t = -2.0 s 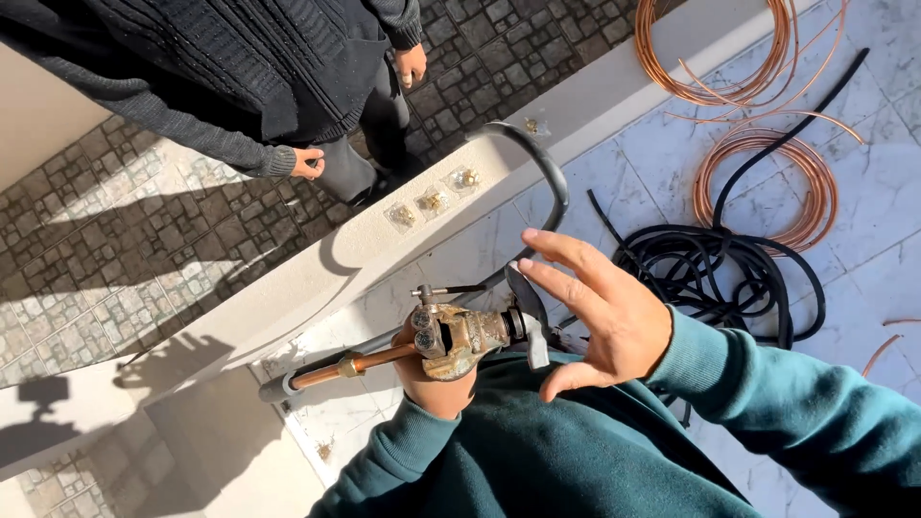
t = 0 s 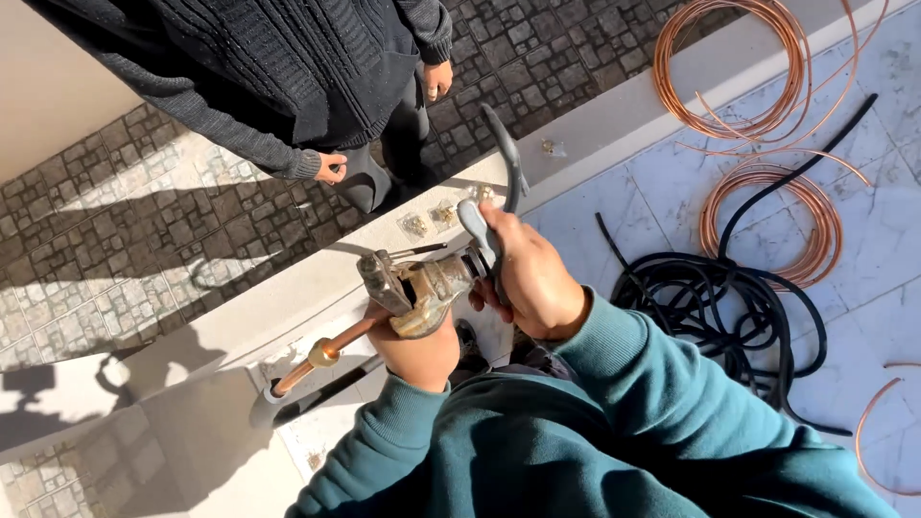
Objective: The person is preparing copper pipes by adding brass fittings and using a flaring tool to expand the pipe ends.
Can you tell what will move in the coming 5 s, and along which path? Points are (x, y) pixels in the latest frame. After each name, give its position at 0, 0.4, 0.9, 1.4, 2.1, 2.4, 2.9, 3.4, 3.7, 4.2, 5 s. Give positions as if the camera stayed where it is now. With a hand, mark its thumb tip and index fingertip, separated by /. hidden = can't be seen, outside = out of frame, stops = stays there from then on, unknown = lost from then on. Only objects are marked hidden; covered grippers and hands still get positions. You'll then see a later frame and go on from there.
flaring tool yoke with grey handle: (443, 282) (493, 342) (447, 328) (470, 350) (482, 388) (455, 384) (473, 378) (469, 362) (479, 359) (517, 368) (554, 339)
steel flaring clamp bar: (384, 282) (448, 332) (388, 302) (422, 330) (443, 402) (417, 402) (435, 400) (417, 355) (435, 350) (473, 389) (511, 350)
copper pipe with dark foam insulation: (338, 384) (521, 294) (350, 409) (365, 391) (427, 292) (428, 304) (423, 278) (493, 318) (488, 315) (453, 300) (478, 312)
brass flare nut: (322, 353) (347, 361) (325, 350) (346, 367) (346, 403) (335, 407) (342, 396) (344, 377) (354, 369) (384, 407) (421, 379)
left hand: (440, 304)/(416, 284) (493, 346)/(470, 320) (456, 336)/(447, 316) (478, 355)/(462, 334) (441, 352)/(462, 352) (403, 358)/(437, 346) (424, 346)/(450, 342) (467, 366)/(451, 343) (480, 361)/(462, 341) (472, 356)/(478, 341) (547, 340)/(519, 317)
right hand: (511, 237)/(509, 286) (543, 370)/(522, 310) (536, 356)/(500, 255) (514, 352)/(521, 314) (522, 392)/(514, 373) (535, 386)/(519, 342) (524, 393)/(508, 381) (517, 411)/(505, 332) (513, 380)/(493, 331) (559, 324)/(582, 399) (604, 349)/(575, 306)

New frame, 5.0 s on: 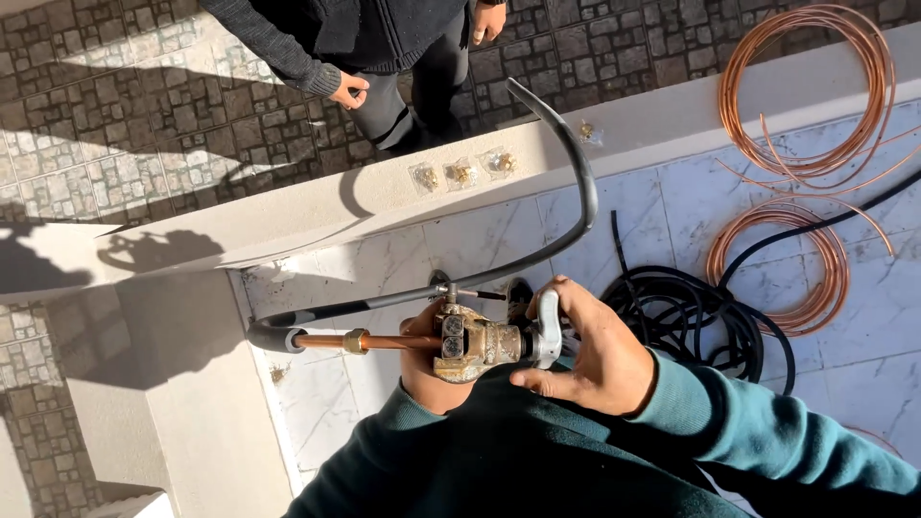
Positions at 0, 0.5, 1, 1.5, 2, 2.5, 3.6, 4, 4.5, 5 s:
flaring tool yoke with grey handle: (494, 342) (483, 322) (481, 319) (489, 328) (491, 332) (494, 341) (492, 360) (480, 354) (484, 381) (474, 395)
steel flaring clamp bar: (453, 337) (434, 303) (433, 303) (438, 327) (443, 340) (448, 350) (452, 359) (439, 328) (451, 360) (431, 350)
copper pipe with dark foam insulation: (432, 291) (559, 280) (501, 288) (445, 259) (434, 253) (440, 247) (455, 244) (427, 250) (440, 271) (449, 218)
brass flare nut: (355, 341) (356, 323) (352, 318) (352, 320) (348, 334) (354, 338) (354, 325) (375, 276) (369, 304) (422, 280)
left hand: (492, 337)/(471, 308) (479, 327)/(467, 304) (440, 296)/(455, 293) (424, 295)/(452, 286) (425, 303)/(452, 293) (436, 309)/(459, 303) (442, 306)/(461, 321) (468, 391)/(468, 304) (426, 380)/(466, 335) (412, 369)/(463, 317)
right hand: (532, 371)/(520, 319) (568, 364)/(549, 270) (562, 333)/(555, 299) (661, 343)/(541, 292) (615, 377)/(588, 377) (661, 379)/(599, 400) (629, 302)/(544, 321) (447, 269)/(454, 314) (463, 295)/(469, 317) (463, 233)/(481, 305)

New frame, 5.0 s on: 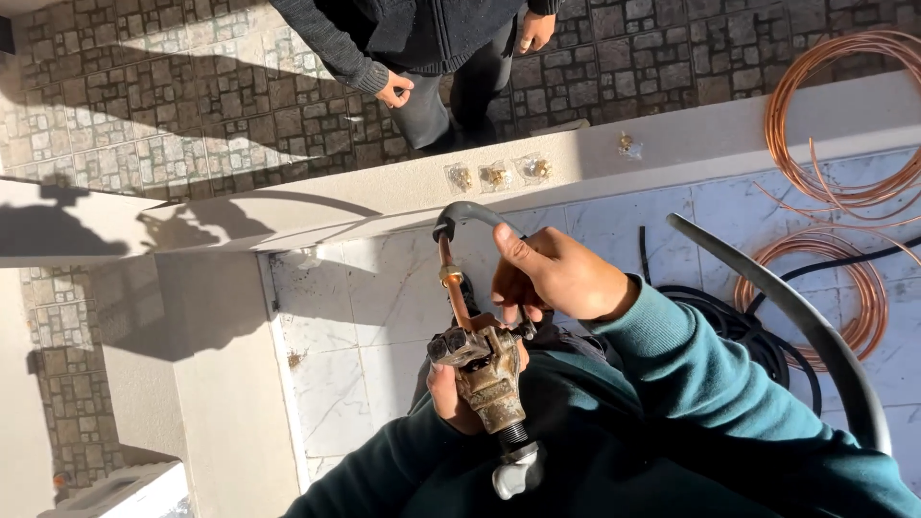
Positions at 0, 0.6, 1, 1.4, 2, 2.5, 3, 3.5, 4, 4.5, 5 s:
flaring tool yoke with grey handle: (494, 394) (516, 372) (519, 386) (521, 383) (519, 382) (525, 358) (527, 349) (523, 329) (527, 331) (524, 325) (503, 313)
steel flaring clamp bar: (453, 345) (490, 342) (498, 363) (505, 366) (499, 366) (502, 354) (499, 343) (483, 338) (485, 343) (455, 323) (450, 323)
copper pipe with dark foam insulation: (482, 216) (506, 272) (514, 265) (515, 261) (520, 260) (525, 269) (543, 303) (476, 253) (512, 269) (544, 292) (518, 274)
brass flare nut: (450, 275) (428, 267) (438, 269) (439, 263) (436, 266) (412, 285) (421, 278) (382, 312) (391, 325) (394, 307) (390, 302)
left hand: (433, 362)/(487, 316) (462, 357)/(475, 305) (465, 375)/(503, 322) (475, 380)/(507, 321) (473, 386)/(500, 321) (475, 389)/(493, 288) (483, 370)/(500, 290) (486, 343)/(471, 269) (496, 345)/(476, 283) (478, 339)/(483, 289) (429, 308)/(468, 305)
right hand: (497, 231)/(507, 305) (647, 295)/(552, 295) (667, 290)/(559, 298) (684, 269)/(566, 288) (656, 301)/(569, 305) (528, 378)/(505, 371) (526, 385)/(508, 371) (571, 386)/(574, 359) (569, 361)/(577, 317) (590, 337)/(567, 293) (543, 332)/(527, 297)

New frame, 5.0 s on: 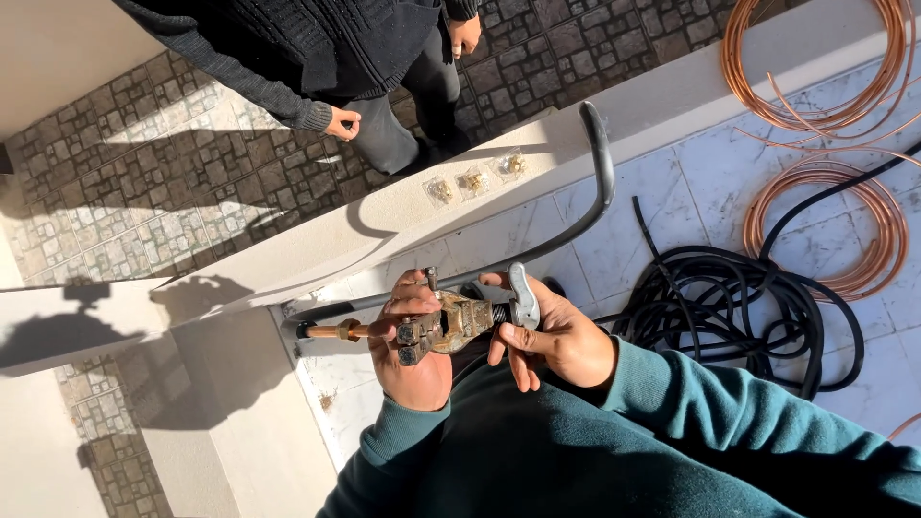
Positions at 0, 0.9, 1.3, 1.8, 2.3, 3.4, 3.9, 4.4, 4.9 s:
flaring tool yoke with grey handle: (466, 317) (446, 264) (474, 259) (480, 249) (517, 229) (543, 97) (525, 108) (553, 91) (553, 91)
steel flaring clamp bar: (416, 337) (424, 331) (443, 290) (454, 268) (487, 246) (512, 94) (528, 115) stops
copper pipe with dark foam insulation: (468, 276) (584, 301) (603, 306) (529, 227) (472, 281) hidden hidden (466, 239) (528, 292)
brass flare nut: (350, 329) (372, 304) hidden hidden hidden hidden hidden hidden (312, 197)
left hand: (388, 328)/(428, 316) (394, 299)/(417, 301) (426, 320)/(397, 307) (474, 288)/(440, 279) (399, 252)/(418, 273) unknown
right hand: (507, 326)/(487, 295) (465, 341)/(487, 307) (478, 341)/(505, 310) (474, 322)/(507, 300) (516, 324)/(557, 302) (530, 149)/(534, 138) (534, 159)/(535, 146) (511, 146)/(513, 112) (645, 78)/(645, 112)

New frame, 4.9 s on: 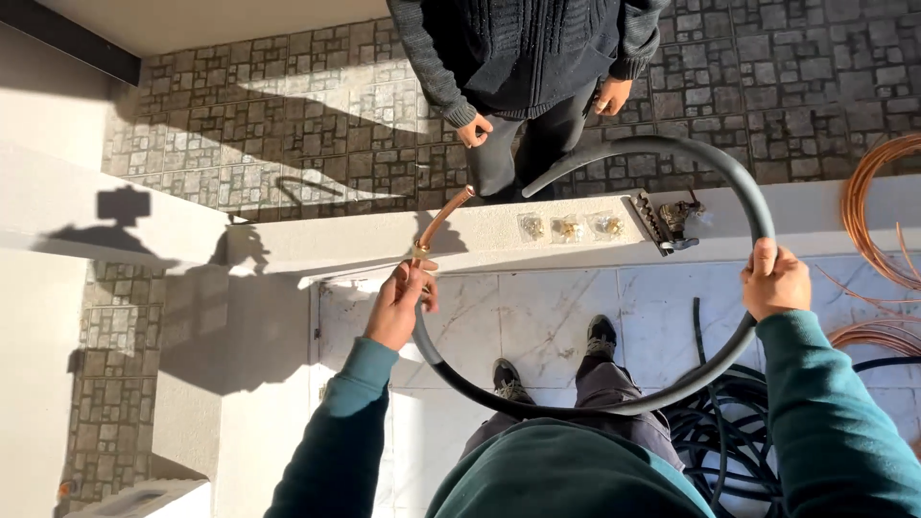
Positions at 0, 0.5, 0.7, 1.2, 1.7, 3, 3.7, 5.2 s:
copper pipe with dark foam insulation: (590, 413) (487, 406) (438, 412) (503, 406) (608, 368) (628, 369) (470, 350) (467, 431)
brass flare nut: (417, 255) (446, 279) (458, 288) (486, 312) (382, 415) (388, 384) (457, 338) (294, 266)
left hand: (422, 267)/(435, 260) (486, 356)/(468, 358) (430, 378)/(425, 377) (392, 368)/(385, 386) (365, 355)/(399, 363) (358, 362)/(380, 390) (383, 347)/(369, 355) (267, 249)/(262, 272)
right hand: (766, 237)/(754, 265) (531, 382)/(522, 341) (478, 402)/(460, 380) (574, 347)/(585, 288) (387, 443)/(374, 398) (389, 408)/(386, 374) (448, 356)/(450, 330) (608, 298)/(602, 298)

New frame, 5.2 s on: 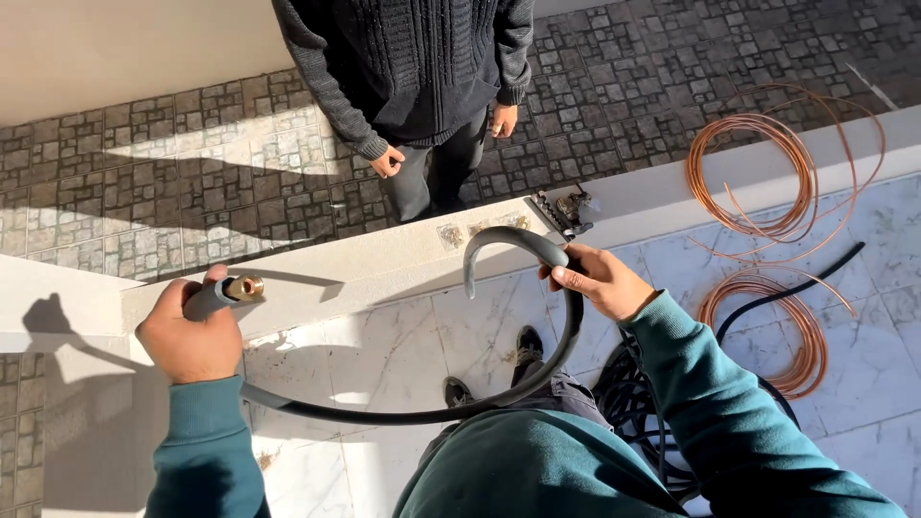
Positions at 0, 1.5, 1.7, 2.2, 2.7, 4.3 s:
copper pipe with dark foam insulation: (453, 414) (462, 416) (438, 431) (428, 434) (434, 421) (424, 406)
brass flare nut: (247, 289) (554, 311) (574, 290) (616, 318) (619, 311) (487, 318)
short grey foam insulation piece: (489, 237) (566, 333) (568, 346) (581, 366) (580, 379) (749, 392)
left hand: (218, 273)/(212, 300) (470, 460)/(464, 457) (487, 479)/(477, 476) (511, 490)/(489, 486) (509, 498)/(493, 493) (412, 442)/(408, 447)
right hand: (552, 265)/(546, 270) (483, 445)/(478, 432) (505, 461)/(497, 447) (533, 481)/(542, 465) (540, 479)/(559, 467) (664, 380)/(678, 343)

